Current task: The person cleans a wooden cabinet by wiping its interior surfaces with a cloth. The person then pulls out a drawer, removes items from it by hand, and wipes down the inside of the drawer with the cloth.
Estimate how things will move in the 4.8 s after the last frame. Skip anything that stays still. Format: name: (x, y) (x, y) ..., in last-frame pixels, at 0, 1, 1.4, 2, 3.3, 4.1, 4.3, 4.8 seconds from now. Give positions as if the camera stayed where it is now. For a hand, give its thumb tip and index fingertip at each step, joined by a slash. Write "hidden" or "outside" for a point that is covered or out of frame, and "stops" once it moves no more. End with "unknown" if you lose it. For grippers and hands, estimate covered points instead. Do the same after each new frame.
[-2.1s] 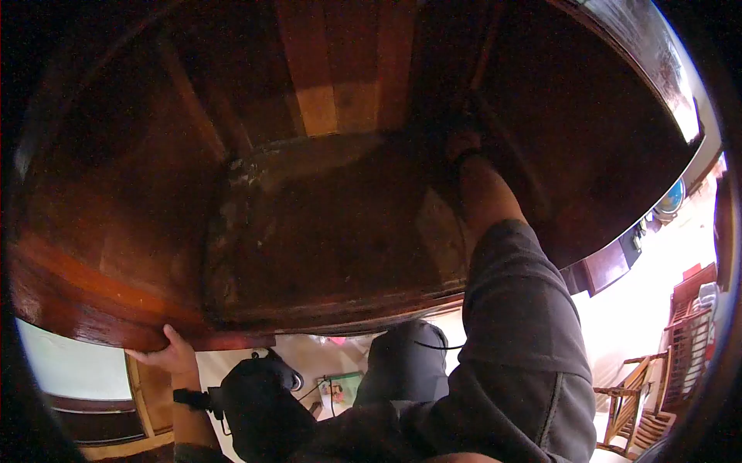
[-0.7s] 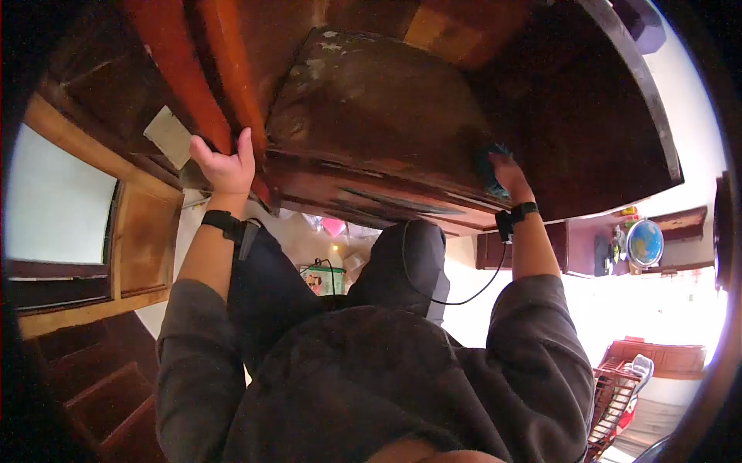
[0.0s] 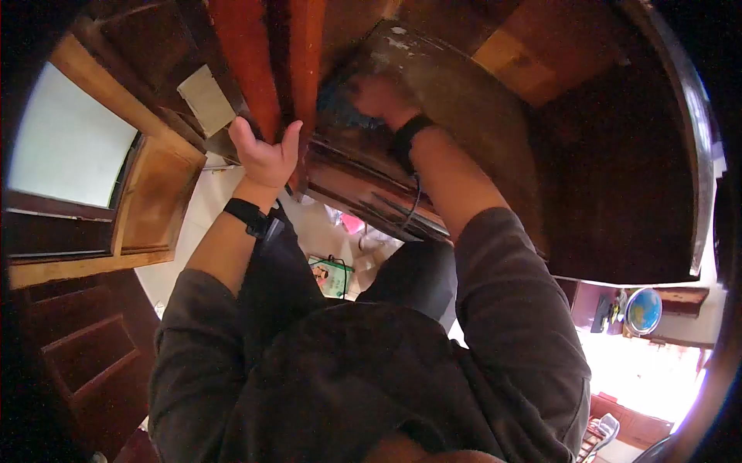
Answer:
teal chenille cleaning cloth: (345, 102) (488, 165) (488, 165) (488, 165) (528, 185) (593, 226) (592, 219) (604, 166)
left hand: (298, 124)/(245, 114) (283, 115)/(234, 114) (277, 113)/(226, 109) (281, 113)/(226, 110) (545, 178)/(534, 169) (601, 229)/(587, 210) (606, 221)/(584, 202) (597, 184)/(602, 171)
right hand: (347, 93)/(351, 83) (536, 204)/(550, 188) (597, 300)/(607, 299) (502, 317)/(503, 312) (495, 286)/(492, 287) stops

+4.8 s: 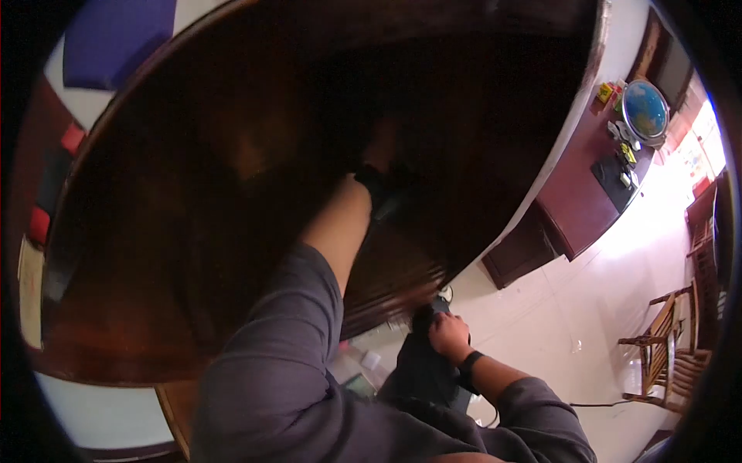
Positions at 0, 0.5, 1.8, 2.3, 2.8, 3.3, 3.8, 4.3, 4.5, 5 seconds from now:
teal chenille cleaning cloth: (380, 113) (392, 136) hidden (432, 211) (425, 63) (432, 162) hidden hidden hidden hidden
left hand: (400, 135)/(393, 115) (403, 168)/(401, 143) (364, 110)/(360, 102) (439, 182)/(437, 175) (427, 59)/(417, 29) (444, 184)/(428, 145) (426, 48)/(428, 29) (363, 72)/(361, 65) (368, 78)/(365, 71) (401, 112)/(397, 101)
right hand: (435, 324)/(438, 323) (431, 319)/(435, 317) (437, 322)/(439, 320) (428, 321)/(430, 320) (437, 325)/(438, 324) (426, 323)/(428, 322) (428, 321)/(431, 320) (432, 320)/(433, 319) (431, 320)/(433, 318) (421, 320)/(424, 318)

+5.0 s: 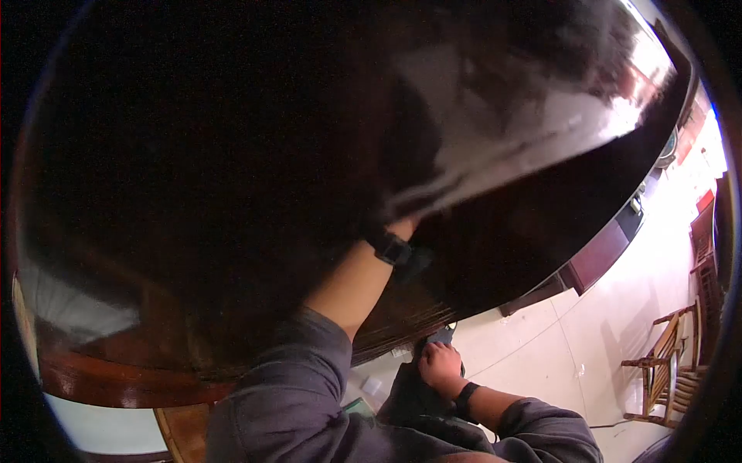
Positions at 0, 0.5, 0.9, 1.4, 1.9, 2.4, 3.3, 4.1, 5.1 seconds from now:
teal chenille cleaning cloth: hidden hidden (385, 142) (462, 271) (456, 377) (555, 356) (406, 344) (412, 336) (362, 356)
left hand: (414, 146)/(410, 132) (397, 120)/(392, 113) (393, 140)/(389, 133) (463, 236)/(474, 234) (454, 390)/(461, 373) (292, 387)/(286, 370) (269, 394)/(264, 384) (242, 361)/(226, 341) (243, 355)/(234, 337)
right hand: (426, 357)/(428, 354) (431, 360)/(433, 360) (431, 356)/(436, 354) (431, 356)/(435, 354) (457, 398)/(475, 371) (607, 349)/(582, 319) (402, 344)/(403, 325) (443, 322)/(431, 311) (384, 340)/(363, 326)

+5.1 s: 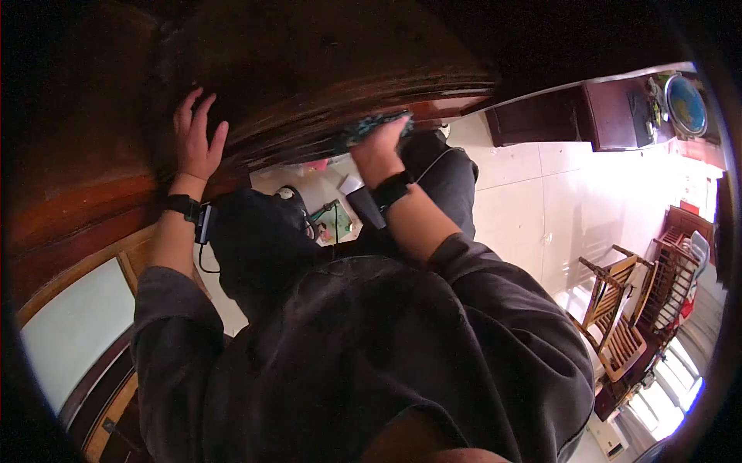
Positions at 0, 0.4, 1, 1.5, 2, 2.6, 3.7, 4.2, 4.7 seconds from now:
teal chenille cleaning cloth: (371, 128) (332, 144) (418, 115) (338, 141) (301, 149) (335, 138) (430, 121) (260, 163) (245, 166)
left hand: (223, 119)/(214, 94) (221, 121)/(212, 95) (218, 122)/(207, 99) (217, 122)/(201, 99) (220, 121)/(204, 98) (220, 120)/(203, 97) (219, 121)/(205, 98) (214, 124)/(199, 103) (199, 159)/(190, 153)
right hand: (404, 110)/(376, 94) (373, 117)/(342, 110) (410, 110)/(424, 101) (344, 132)/(368, 126) (302, 140)/(320, 140) (325, 132)/(345, 128) (468, 111)/(457, 104) (261, 183)/(263, 173) (240, 154)/(225, 152)

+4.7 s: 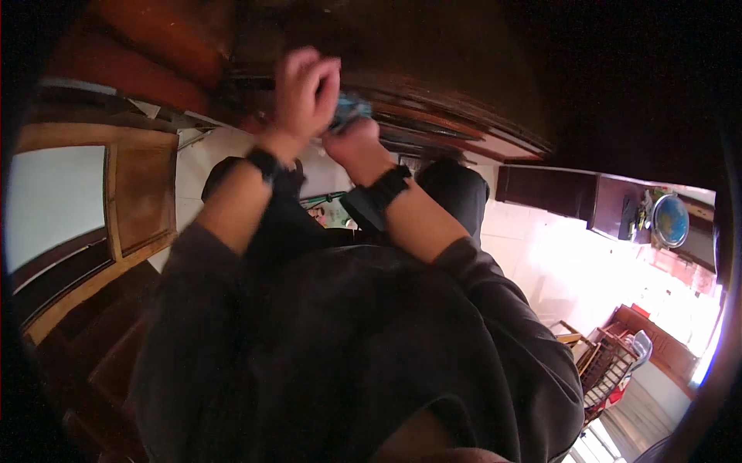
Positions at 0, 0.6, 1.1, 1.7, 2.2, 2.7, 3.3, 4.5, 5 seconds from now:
teal chenille cleaning cloth: (345, 112) (320, 101) (300, 120) (347, 126) (288, 151) (411, 170) (519, 178) (273, 127) (528, 182)
wooden drawer: (400, 119) (400, 119) (400, 119) (400, 119) (394, 127) (390, 152) stops
left hand: (336, 76)/(335, 63) (313, 91)/(292, 96) (311, 131)/(297, 120) (327, 130)/(337, 129) (267, 162)/(279, 160) (388, 198)/(396, 176) (281, 170)/(281, 140) (226, 172)/(214, 159) (228, 171)/(218, 162)
right hand: (351, 99)/(330, 88) (421, 125)/(411, 114) (478, 138)/(472, 133) (435, 125)/(426, 124) (419, 160)/(420, 158) (431, 222)/(447, 180) (513, 184)/(521, 167) (279, 157)/(256, 133) (522, 201)/(520, 179)

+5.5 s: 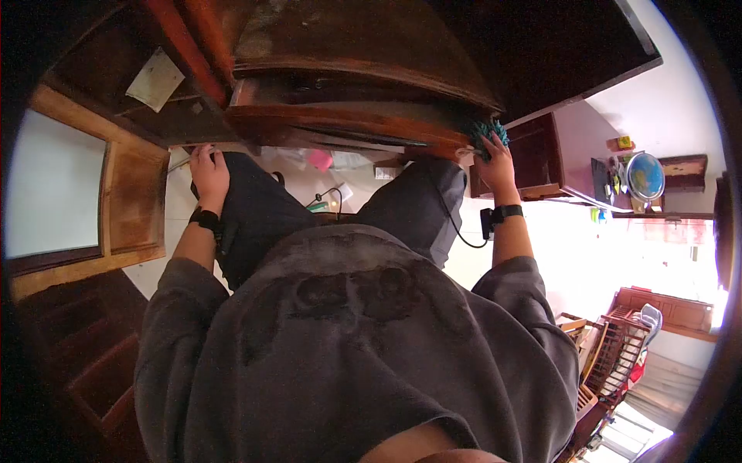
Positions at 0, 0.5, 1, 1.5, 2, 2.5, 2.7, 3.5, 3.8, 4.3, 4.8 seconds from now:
teal chenille cleaning cloth: (487, 138) (482, 135) (408, 118) (392, 122) (384, 121) (384, 124) (381, 125) (380, 201) (376, 212) (374, 209) (236, 185)
wooden drawer: (359, 116) (359, 116) (359, 116) (359, 116) (351, 109) (358, 113) (360, 117) (359, 155) stops
left hand: (217, 152)/(208, 145) (219, 150)/(210, 145) (219, 149)/(210, 145) (219, 150)/(209, 145) (269, 116)/(270, 96) (290, 117)/(286, 103) (294, 126)/(287, 109) (292, 209)/(282, 194) (290, 219)/(281, 204) (299, 225)/(298, 188) (238, 189)/(227, 166)
right hand: (482, 155)/(482, 136) (476, 155)/(475, 136) (396, 141)/(392, 121) (397, 136)/(401, 105) (393, 137)/(388, 110) (392, 135)/(392, 115) (394, 135)/(392, 120) (396, 214)/(393, 201) (391, 218)/(387, 204) (383, 219)/(383, 199) (308, 149)/(306, 104)

